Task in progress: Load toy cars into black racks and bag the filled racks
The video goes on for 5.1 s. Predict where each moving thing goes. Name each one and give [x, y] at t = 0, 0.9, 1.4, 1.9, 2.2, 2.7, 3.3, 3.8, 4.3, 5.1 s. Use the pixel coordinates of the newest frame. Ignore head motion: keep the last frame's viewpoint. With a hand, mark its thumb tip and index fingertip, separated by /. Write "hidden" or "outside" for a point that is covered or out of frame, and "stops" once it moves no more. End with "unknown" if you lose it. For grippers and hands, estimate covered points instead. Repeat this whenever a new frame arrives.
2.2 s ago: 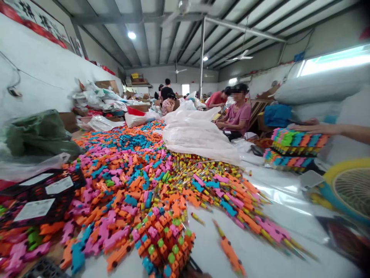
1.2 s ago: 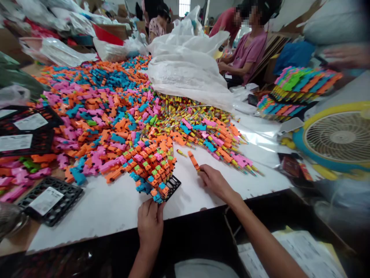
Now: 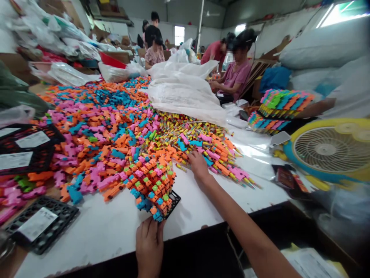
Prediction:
black rack filled with toy cars: [153, 191] [156, 190] [158, 190] [157, 190] [157, 190] [160, 189] [159, 193] [162, 189] stops
blue toy car pen: hidden [184, 181] [178, 194] hidden hidden hidden hidden hidden hidden hidden
orange toy car pen: hidden [188, 169] [188, 169] [190, 171] [193, 172] [177, 189] hidden hidden hidden hidden
pink toy car pen: hidden hidden hidden hidden hidden hidden hidden [194, 165] [197, 155] [178, 189]
right hand: [190, 160]/[187, 157] [191, 190]/[192, 188] [173, 205]/[173, 204] [194, 179]/[195, 177] [190, 187]/[192, 188] [176, 201]/[175, 203] [206, 156]/[202, 154] [197, 168]/[198, 169] [196, 167]/[198, 166] [175, 202]/[173, 200]

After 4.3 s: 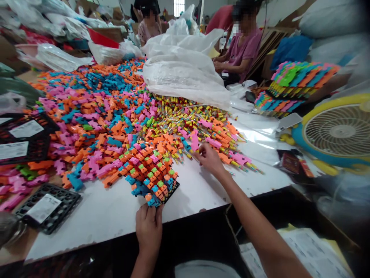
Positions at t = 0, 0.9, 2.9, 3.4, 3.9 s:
black rack filled with toy cars: [153, 178] [152, 178] [132, 194] stops
pink toy car pen: [195, 141] [174, 176] hidden hidden hidden
left hand: [161, 207]/[158, 204] [158, 208]/[157, 203] [137, 192]/[137, 189] [127, 203]/[130, 197] unknown
right hand: [193, 154]/[195, 153] [171, 188]/[170, 186] unknown

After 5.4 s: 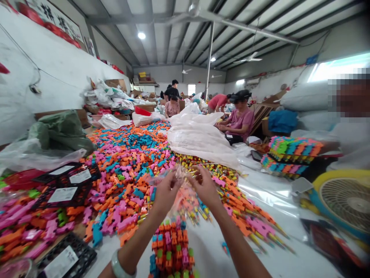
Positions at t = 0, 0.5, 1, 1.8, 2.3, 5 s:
black rack filled with toy cars: [172, 251] [172, 251] [172, 251] [172, 251] [172, 251] outside
clear plastic bag: [179, 185] [177, 191] [175, 193] [167, 210] [170, 212] [163, 256]
left hand: [183, 181]/[180, 181] [174, 172]/[173, 177] [162, 196]/[162, 196] [152, 245]/[155, 236] [155, 240]/[153, 247] outside
right hand: [190, 177]/[190, 170] [189, 179]/[184, 177] [192, 186]/[188, 182] [191, 227]/[191, 230] [195, 213]/[196, 212] outside

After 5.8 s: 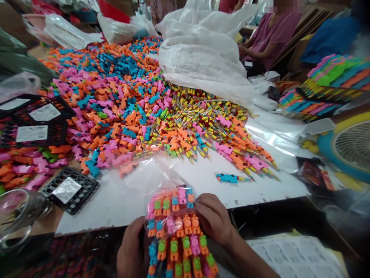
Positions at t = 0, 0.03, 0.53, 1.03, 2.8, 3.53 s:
black rack filled with toy cars: [178, 236] [178, 236] [179, 235] [178, 235] [164, 212] hidden
clear plastic bag: [159, 185] [160, 186] [160, 184] [160, 185] [156, 178] hidden
left hand: [147, 234]/[148, 221] [145, 234]/[146, 221] [150, 239]/[153, 217] [150, 237]/[153, 220] [132, 219]/[137, 211] unknown
right hand: [199, 214]/[194, 206] [199, 215]/[193, 207] [201, 215]/[194, 208] [201, 218]/[194, 208] [197, 203]/[190, 203] unknown

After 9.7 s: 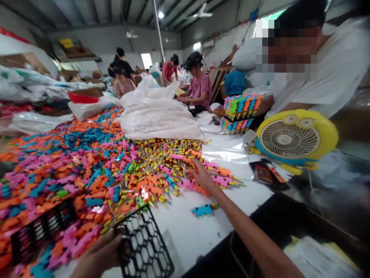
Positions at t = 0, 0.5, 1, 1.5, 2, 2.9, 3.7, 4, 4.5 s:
black plastic rack: hidden [164, 260] [169, 261] [170, 261] [170, 256] [171, 258] [170, 255] stops
pink toy car pen: [188, 185] [188, 185] [156, 212] [146, 230] [146, 227] [145, 229] [142, 228] [140, 228] [140, 230]
blue toy car pen: hidden hidden [165, 187] [165, 187] [156, 204] [147, 223] [144, 226] [142, 225] [142, 228]
pink toy car pen: hidden hidden hidden hidden hidden hidden [160, 201] [149, 218] [149, 221]
right hand: [191, 169]/[191, 160] [198, 180]/[197, 183] [146, 236]/[151, 229] [151, 228]/[152, 222] [158, 217]/[164, 215] [149, 235]/[151, 235] [153, 216]/[156, 211] [148, 228]/[152, 228] [209, 209]/[208, 210]

